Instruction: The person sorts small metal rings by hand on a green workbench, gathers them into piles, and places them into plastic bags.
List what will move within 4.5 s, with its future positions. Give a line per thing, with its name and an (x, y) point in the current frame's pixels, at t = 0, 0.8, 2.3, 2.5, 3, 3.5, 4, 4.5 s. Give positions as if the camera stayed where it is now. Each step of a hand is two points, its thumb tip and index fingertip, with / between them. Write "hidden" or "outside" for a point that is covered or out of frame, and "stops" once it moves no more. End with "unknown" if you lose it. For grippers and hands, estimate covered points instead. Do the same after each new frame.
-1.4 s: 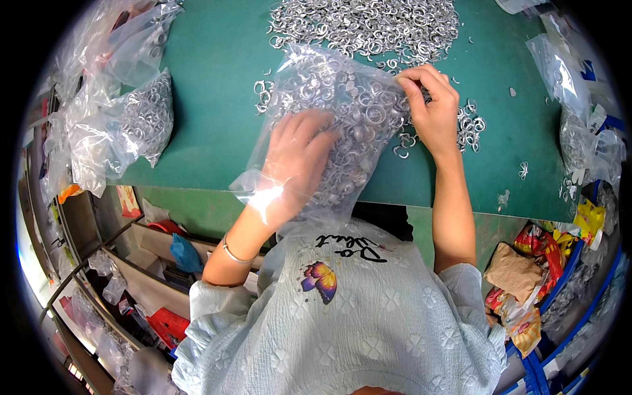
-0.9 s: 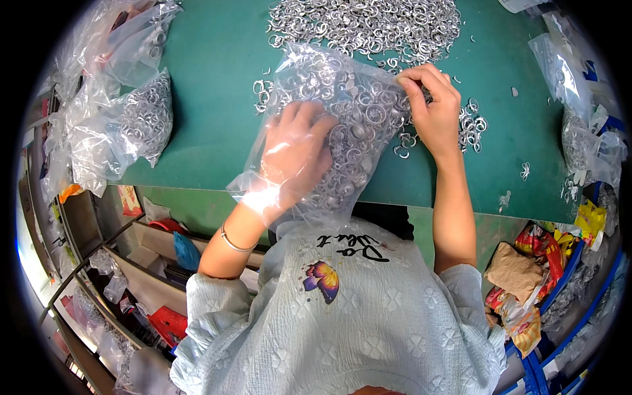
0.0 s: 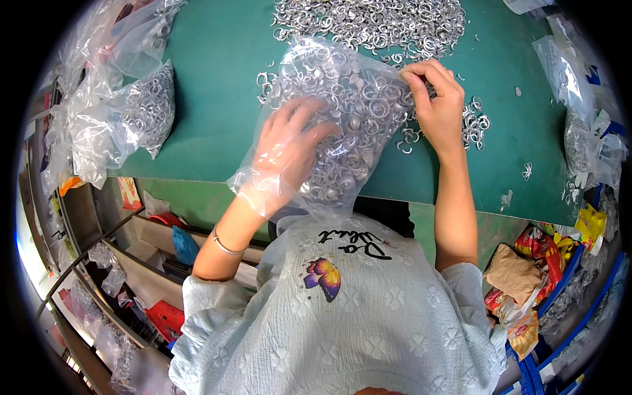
small silver metal piece: hidden hidden hidden hidden hidden hidden (369, 219) (423, 215)
left hand: (315, 140)/(331, 118) (317, 153)/(330, 125) (308, 105)/(308, 101) (303, 104)/(305, 99) (316, 127)/(322, 114) (268, 210)/(278, 204) (364, 215)/(371, 174) (416, 232)/(432, 182)
right hand: (407, 74)/(407, 74) (406, 73)/(408, 73) (406, 73)/(405, 73) (406, 73)/(406, 74) (403, 81)/(402, 72) (369, 180)/(373, 171) (384, 236)/(394, 219) (426, 224)/(434, 210)

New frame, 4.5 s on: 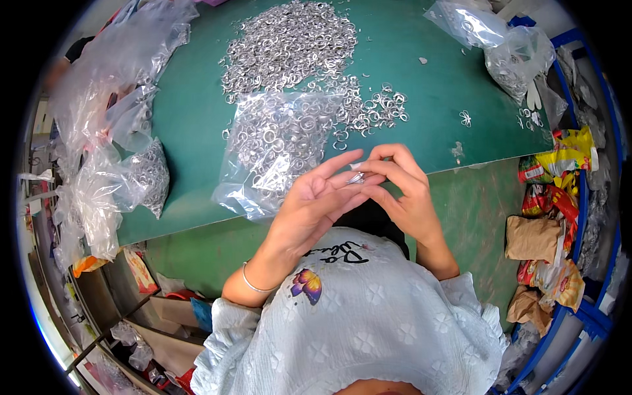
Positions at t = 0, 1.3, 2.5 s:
clear plastic bag of metal rings: (274, 150) (274, 150) (264, 132)
left hand: (350, 189)/(357, 153) (245, 237)/(251, 235) (270, 167)/(272, 140)
right hand: (364, 186)/(363, 170) (468, 55)/(476, 60) (314, 92)/(307, 83)

